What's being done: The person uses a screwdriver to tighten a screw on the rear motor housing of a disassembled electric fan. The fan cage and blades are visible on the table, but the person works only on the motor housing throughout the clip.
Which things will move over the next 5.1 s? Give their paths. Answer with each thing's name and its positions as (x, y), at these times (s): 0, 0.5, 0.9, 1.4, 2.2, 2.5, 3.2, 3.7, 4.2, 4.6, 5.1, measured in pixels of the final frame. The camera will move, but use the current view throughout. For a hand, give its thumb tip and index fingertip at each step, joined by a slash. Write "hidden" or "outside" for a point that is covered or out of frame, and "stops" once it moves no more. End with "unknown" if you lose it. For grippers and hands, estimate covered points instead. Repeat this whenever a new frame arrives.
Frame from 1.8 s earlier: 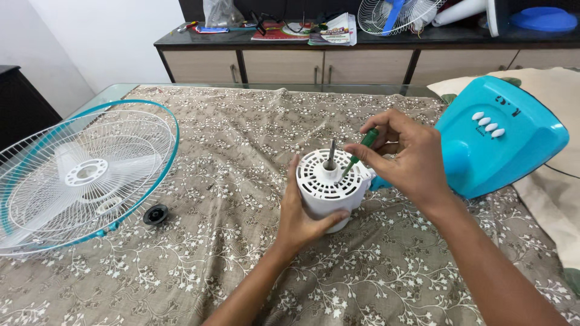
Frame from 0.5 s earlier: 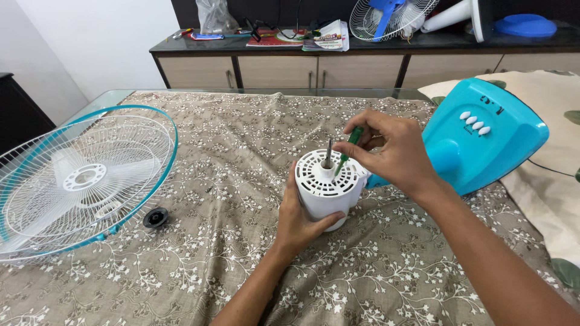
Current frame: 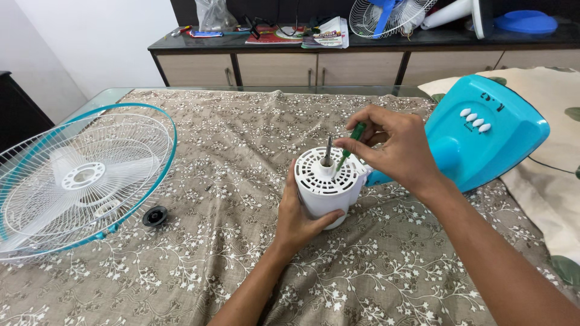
green-handled screwdriver: (348, 150) (347, 151) (350, 154) (351, 157) (334, 170) (333, 165) (343, 170) (337, 165) stops
left hand: (341, 213)/(293, 158) (341, 213)/(292, 158) (341, 213)/(293, 158) (343, 215)/(295, 159) (352, 199)/(320, 138) (354, 195)/(336, 156) (354, 195)/(327, 152) (352, 196)/(336, 153) (351, 198)/(333, 160) stops
right hand: (338, 146)/(349, 132) (334, 146)/(346, 132) (341, 155)/(349, 144) (358, 171)/(349, 155) (338, 167)/(337, 161) (338, 164)/(337, 156) (348, 165)/(358, 155) (343, 160)/(344, 157) (349, 161)/(353, 156) (352, 168)/(345, 159) (355, 161)/(341, 161)

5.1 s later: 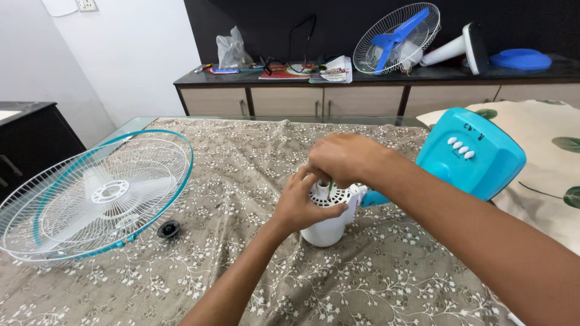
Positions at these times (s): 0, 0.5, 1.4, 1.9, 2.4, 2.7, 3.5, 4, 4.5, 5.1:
right hand: (344, 181)/(332, 181) (331, 178)/(329, 177) (334, 178)/(330, 175) (342, 177)/(332, 179) (338, 178)/(327, 184) (344, 182)/(332, 181) (343, 184)/(335, 182) (341, 184)/(332, 177) (333, 190)/(316, 182) (345, 183)/(339, 179)

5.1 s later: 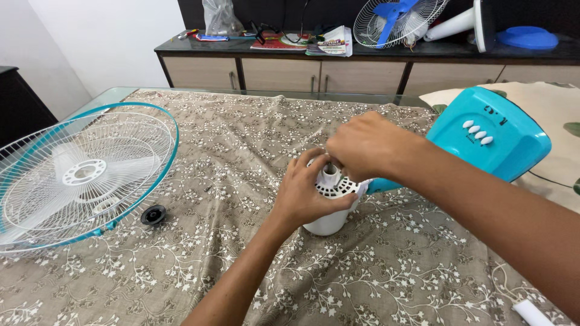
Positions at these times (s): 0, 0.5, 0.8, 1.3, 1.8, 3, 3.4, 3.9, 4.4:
teal fan body with white motor housing: (333, 193) (334, 193) (334, 193) (333, 192) (332, 195) (330, 189) (339, 194) (360, 207) (355, 207)
green-handled screwdriver: (343, 174) (352, 167) (356, 167) (338, 177) hidden (397, 192) (389, 170) hidden hidden
left hand: (351, 202)/(334, 162) (351, 201)/(330, 164) (353, 201)/(331, 163) (352, 201)/(334, 160) (354, 204)/(332, 161) (336, 227)/(308, 170) (350, 230)/(305, 170) (379, 245)/(318, 187) (363, 235)/(322, 179)
right hand: (355, 169)/(347, 163) (359, 176)/(343, 170) (361, 178)/(346, 170) (352, 169)/(349, 168) (355, 172)/(350, 167) (390, 181)/(385, 187) (380, 166)/(365, 166) (353, 156)/(337, 166) (352, 161)/(337, 171)

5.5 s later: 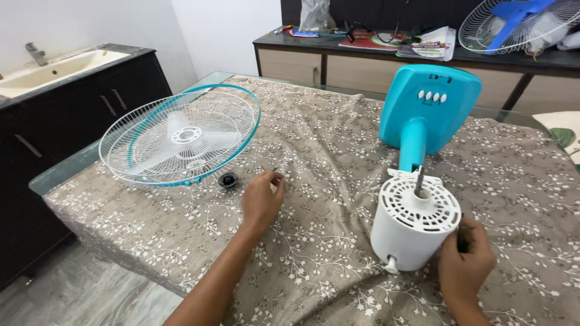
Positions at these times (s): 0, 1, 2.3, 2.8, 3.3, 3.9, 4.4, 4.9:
teal fan body with white motor housing: (417, 216) (421, 216) (414, 213) (418, 212) (435, 212) (419, 210) (425, 191) (417, 192)
green-handled screwdriver: hidden hidden hidden (485, 198) (460, 176) (445, 181) (454, 173) (443, 178)
small dark screw: (275, 169) (269, 169) (304, 169) hidden hidden hidden (376, 173) (379, 160)
left hand: (284, 181)/(282, 178) (272, 170)/(268, 172) (321, 161)/(317, 169) (400, 187)/(402, 176) (417, 212)/(422, 205) (370, 171)/(381, 195) (440, 219)/(393, 171) (399, 217)/(390, 165)
right hand: (451, 226)/(457, 217) (448, 229)/(451, 224) (450, 228)/(453, 219) (449, 183)/(452, 172) (423, 189)/(419, 180) (416, 175)/(422, 182) (427, 161)/(431, 167) (422, 168)/(425, 167)

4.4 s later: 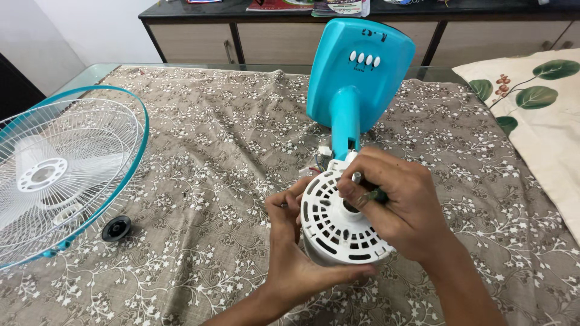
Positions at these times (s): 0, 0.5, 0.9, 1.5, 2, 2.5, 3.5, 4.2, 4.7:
teal fan body with white motor housing: (344, 226) (336, 225) (335, 220) (338, 220) (335, 221) (340, 223) (343, 225) stops
green-handled screwdriver: (375, 196) (363, 205) (364, 199) (376, 201) (376, 200) (376, 198) stops
small dark screw: (284, 206) (287, 181) (286, 188) (288, 190) (282, 183) (318, 197) (332, 226) hidden hidden
left hand: (367, 268)/(306, 195) (320, 264)/(303, 184) (334, 261)/(305, 189) (333, 260)/(307, 192) (299, 220)/(299, 184) (318, 208)/(329, 192) (328, 230)/(334, 217) (329, 232)/(335, 221) (330, 235)/(336, 225)

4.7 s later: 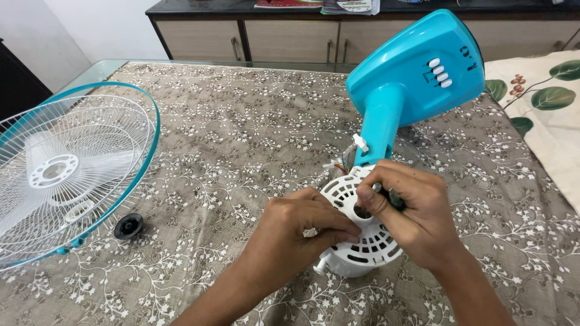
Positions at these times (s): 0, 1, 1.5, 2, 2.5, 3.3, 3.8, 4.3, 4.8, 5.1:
left hand: (349, 241)/(356, 230) (344, 245)/(358, 234) (347, 242)/(353, 229) (336, 240)/(353, 229) (340, 239)/(350, 229) (337, 242)/(352, 230) (342, 245)/(347, 234) (337, 242)/(350, 231) (330, 244)/(349, 233) (342, 244)/(348, 232)

